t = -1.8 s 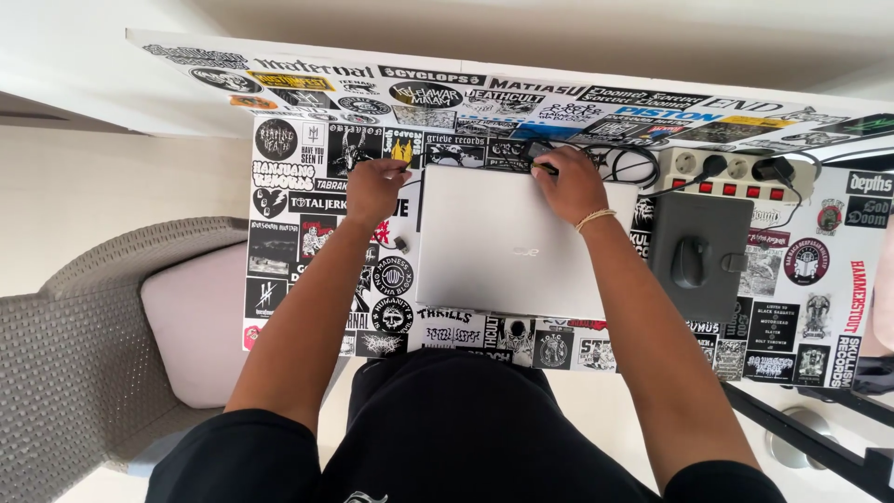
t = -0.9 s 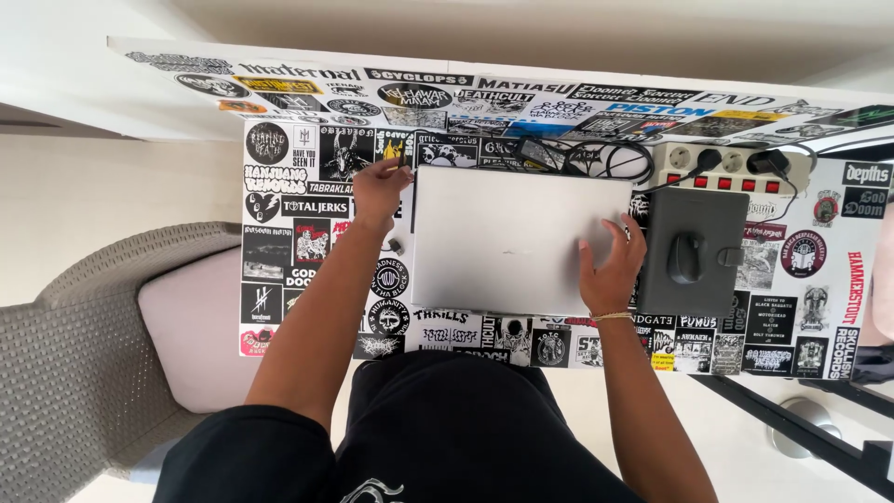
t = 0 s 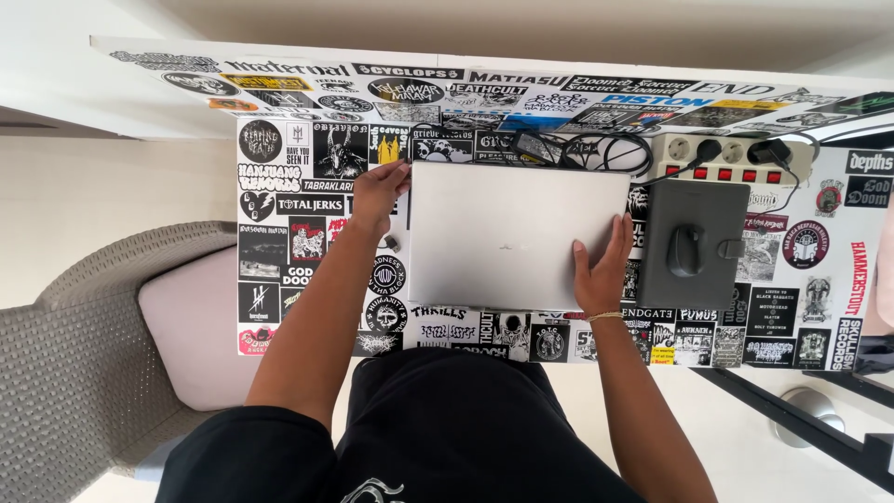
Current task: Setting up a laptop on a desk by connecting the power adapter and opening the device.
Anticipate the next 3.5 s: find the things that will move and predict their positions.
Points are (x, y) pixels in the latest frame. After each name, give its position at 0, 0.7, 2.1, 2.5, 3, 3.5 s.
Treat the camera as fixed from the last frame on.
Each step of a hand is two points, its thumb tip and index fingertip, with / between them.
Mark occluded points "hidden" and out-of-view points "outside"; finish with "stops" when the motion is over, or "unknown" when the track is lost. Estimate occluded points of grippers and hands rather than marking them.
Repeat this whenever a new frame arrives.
silver Acer laptop: (514, 236) (516, 237) (494, 233) stops
left hand: (405, 166)/(405, 162) (405, 169)/(406, 166) (387, 249)/(380, 236) (380, 237)/(379, 230) (372, 226)/(375, 226) (375, 226)/(376, 224)
right hand: (580, 243)/(618, 216) (579, 244)/(620, 215) (522, 270)/(554, 240) (506, 282)/(538, 253) (498, 284)/(527, 255) (499, 284)/(526, 254)

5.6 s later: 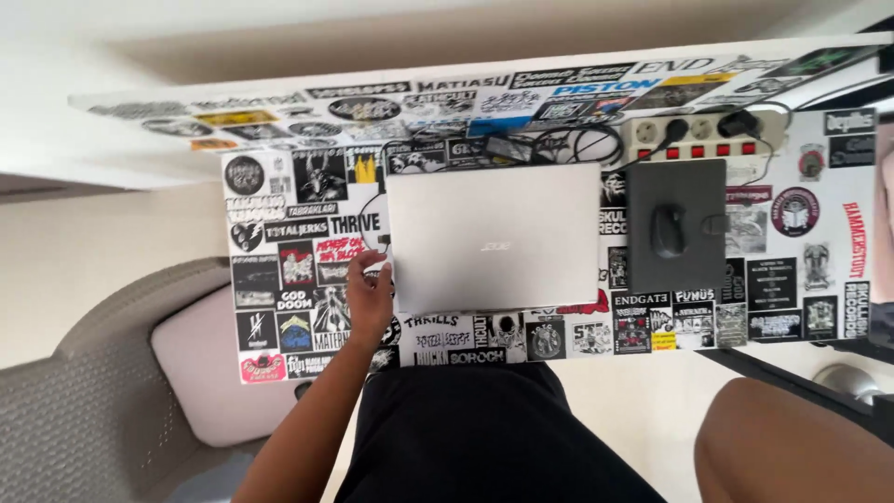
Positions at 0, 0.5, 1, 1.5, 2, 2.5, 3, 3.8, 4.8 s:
silver Acer laptop: (494, 239) (494, 239) (494, 239) (494, 239) (502, 234) (502, 236) (502, 238) (486, 209) (516, 191)
left hand: (386, 262)/(375, 249) (392, 259)/(381, 247) (395, 271)/(386, 255) (440, 293)/(440, 285) (469, 330)/(474, 319) (454, 334)/(484, 316) (453, 334)/(480, 312) (448, 337)/(478, 309) (476, 328)/(497, 301)

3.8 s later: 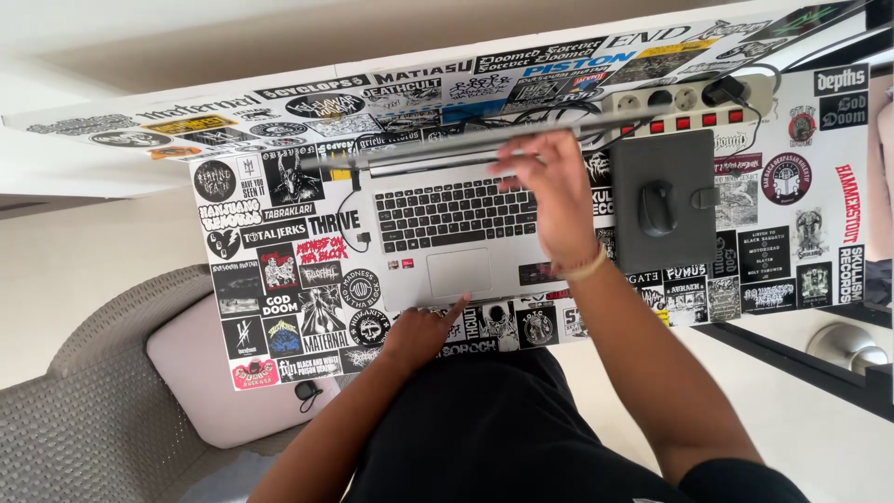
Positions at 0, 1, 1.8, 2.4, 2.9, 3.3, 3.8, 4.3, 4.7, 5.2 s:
silver Acer laptop: (455, 198) (488, 176) (554, 133) (541, 142) (479, 169) (472, 171) (462, 175) stops
left hand: (433, 331)/(462, 300) (461, 320)/(480, 290) (539, 285)/(552, 272) (440, 242)/(412, 248) (455, 255)/(408, 249) (455, 255)/(410, 250) (464, 255)/(425, 231) (500, 275)/(505, 262) (491, 319)/(528, 301) (394, 440)/(416, 420)
right hand: (516, 172)/(530, 149) (612, 134)/(619, 128) (654, 136)/(661, 128) (619, 172)/(619, 162) (616, 172)/(616, 163) (618, 175)/(618, 162) (601, 174)/(613, 151) (575, 191)/(607, 146) (571, 231)/(570, 208) (420, 358)/(410, 342)

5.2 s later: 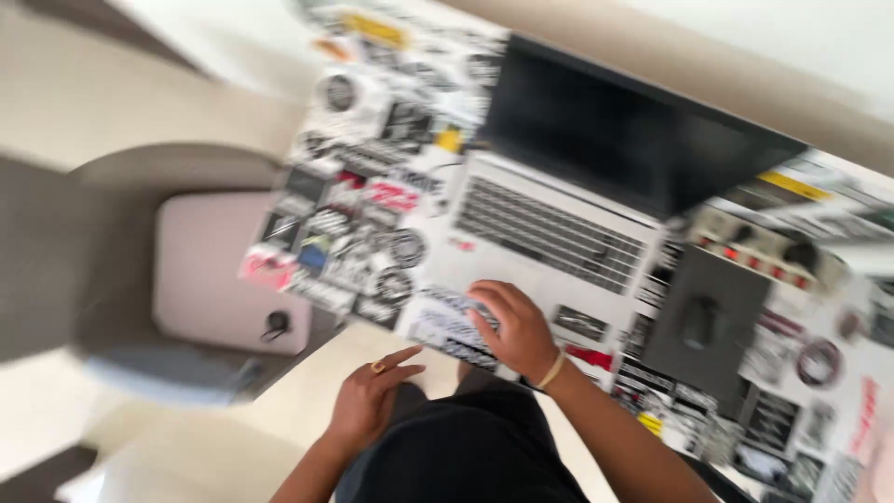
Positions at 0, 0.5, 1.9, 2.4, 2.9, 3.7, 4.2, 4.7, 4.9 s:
small black rounded case with strap: (278, 323) (278, 323) (247, 325) (171, 389) (396, 409) (758, 294) (737, 292) stops
left hand: (391, 381)/(422, 372) outside (141, 446)/(149, 427) (134, 453)/(137, 426) (371, 485)/(378, 469) (629, 432)/(631, 421) (638, 417)/(637, 406) (589, 403)/(592, 392) (541, 394)/(544, 376)
right hand: (470, 312)/(466, 294) (172, 477)/(164, 461) (232, 335)/(221, 322) (132, 429)/(126, 380) (374, 457)/(397, 408) (759, 298)/(796, 294) (738, 295)/(776, 292) (723, 314)/(731, 297) (572, 343)/(574, 321)

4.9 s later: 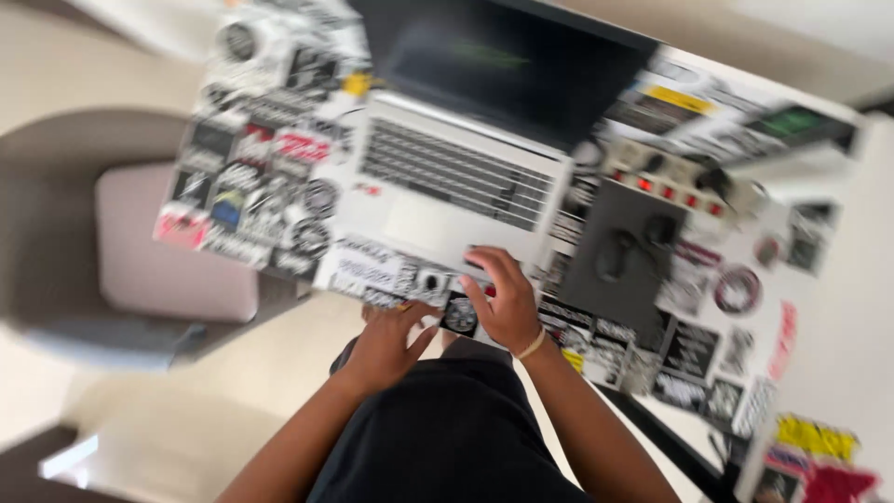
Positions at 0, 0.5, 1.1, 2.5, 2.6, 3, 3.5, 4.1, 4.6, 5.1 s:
white charger with coiled cable: (228, 183) (228, 183) (228, 183) (125, 160) (106, 156) (185, 193) (465, 284) (643, 295) stops
left hand: (439, 329)/(444, 312) (147, 262)/(148, 252) (161, 194)/(165, 191) (108, 158)/(103, 151) (84, 156)/(77, 144) (158, 203)/(171, 172) (462, 300)/(472, 268) (541, 321)/(551, 283) (534, 305)/(540, 271) (414, 212)/(411, 197)
right hand: (464, 275)/(465, 252) (215, 271)/(210, 252) (100, 230)/(111, 215) (66, 186)/(84, 172) (70, 180)/(79, 159) (136, 192)/(168, 163) (467, 296)/(482, 279) (667, 295)/(670, 294) (668, 282)/(674, 279) (602, 267)/(607, 261)

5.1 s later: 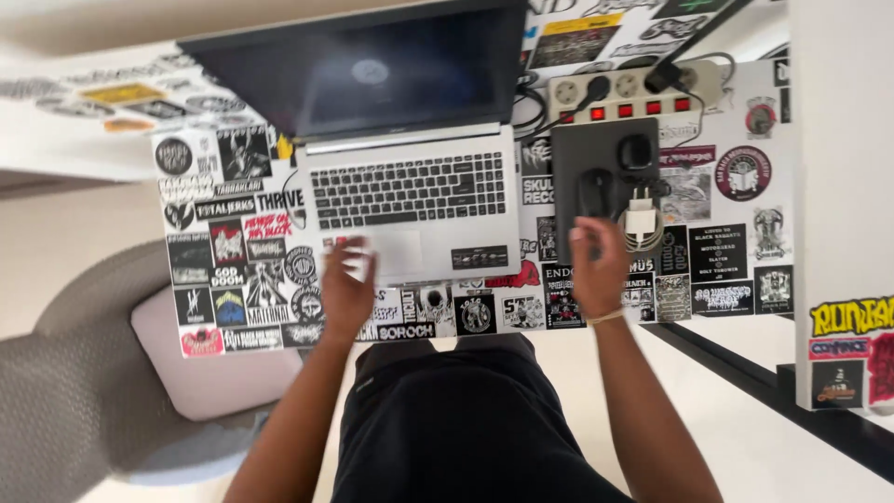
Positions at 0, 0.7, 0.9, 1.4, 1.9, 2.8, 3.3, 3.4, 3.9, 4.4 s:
silver Acer laptop: (405, 154) (400, 155) (395, 156) (379, 160) (295, 241) hidden hidden hidden hidden hidden
left hand: (375, 259)/(365, 247) (313, 247)/(315, 246) (313, 249)/(314, 249) (306, 262)/(302, 258) (287, 446)/(287, 414) outside outside outside outside outside
right hand: (579, 229)/(582, 219) (518, 228)/(511, 230) (516, 231)/(510, 233) (510, 233)/(517, 224) (323, 340)/(315, 315) outside outside outside outside outside

